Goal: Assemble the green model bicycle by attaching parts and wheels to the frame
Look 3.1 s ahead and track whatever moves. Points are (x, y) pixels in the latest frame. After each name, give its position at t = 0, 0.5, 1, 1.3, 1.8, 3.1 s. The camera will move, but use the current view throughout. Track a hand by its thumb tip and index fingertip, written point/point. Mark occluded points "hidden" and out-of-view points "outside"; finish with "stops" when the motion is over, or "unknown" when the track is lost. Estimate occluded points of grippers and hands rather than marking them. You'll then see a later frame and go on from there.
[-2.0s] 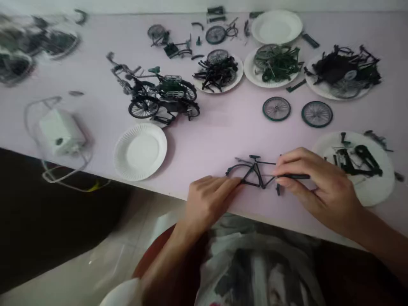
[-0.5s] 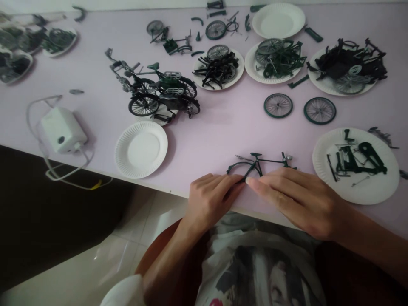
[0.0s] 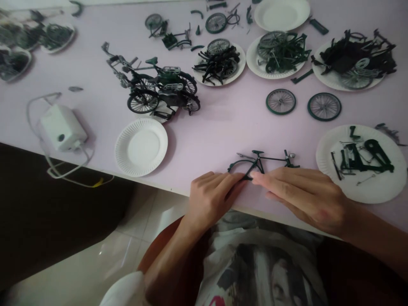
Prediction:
right hand: (270, 195)/(255, 178) (272, 193)/(254, 181) (272, 197)/(251, 180) (267, 199)/(260, 197) (265, 193)/(263, 190) unknown

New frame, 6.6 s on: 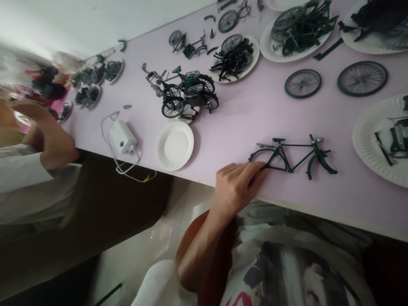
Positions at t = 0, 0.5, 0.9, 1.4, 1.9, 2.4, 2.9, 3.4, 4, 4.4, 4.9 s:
green model bicycle frame: (290, 156) (288, 156) (286, 155) (285, 154) (284, 152) (290, 160) (295, 171) stops
small black screwdriver: hidden (318, 159) (313, 169) (305, 169) (316, 161) (330, 151) (311, 150) (309, 152) (304, 153) stops
left hand: (268, 170)/(265, 167) (267, 170)/(264, 168) (268, 171)/(264, 170) (267, 171)/(264, 169) (265, 172)/(264, 171) (268, 175)/(267, 170) (271, 180)/(271, 174) stops

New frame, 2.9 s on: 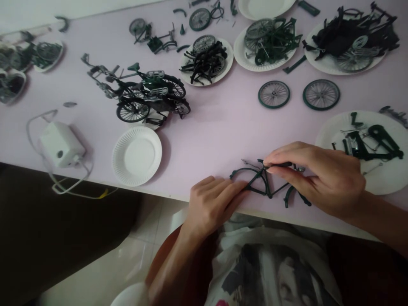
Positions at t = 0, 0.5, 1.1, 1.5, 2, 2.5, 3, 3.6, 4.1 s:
small black screwdriver: (280, 165) (278, 166) (274, 167) (273, 167) (273, 168) (272, 168) hidden hidden (273, 166)
right hand: (270, 167)/(269, 165) (269, 169)/(271, 167) (269, 171)/(266, 166) (273, 173)/(255, 158) (278, 171)/(244, 156) (265, 171)/(263, 168) (269, 173)/(249, 165) (267, 167)/(255, 155) (262, 167)/(263, 170)

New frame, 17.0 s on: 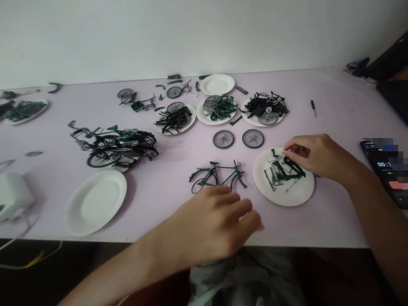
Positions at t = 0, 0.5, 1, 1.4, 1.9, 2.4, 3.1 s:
dark green chain guard: (294, 166) (292, 164) (293, 166) (287, 161) (291, 165) stops
left hand: (261, 223)/(242, 228) (233, 157)/(217, 166) (235, 160)/(221, 168) (237, 164)/(222, 171) (224, 146)/(210, 158) (220, 143)/(208, 155) (216, 142)/(218, 139)
right hand: (284, 153)/(286, 154) (292, 177)/(296, 172) (303, 177)/(300, 177) (287, 165)/(289, 165) (278, 160)/(279, 155) (285, 150)/(283, 150) (286, 152)/(285, 153)

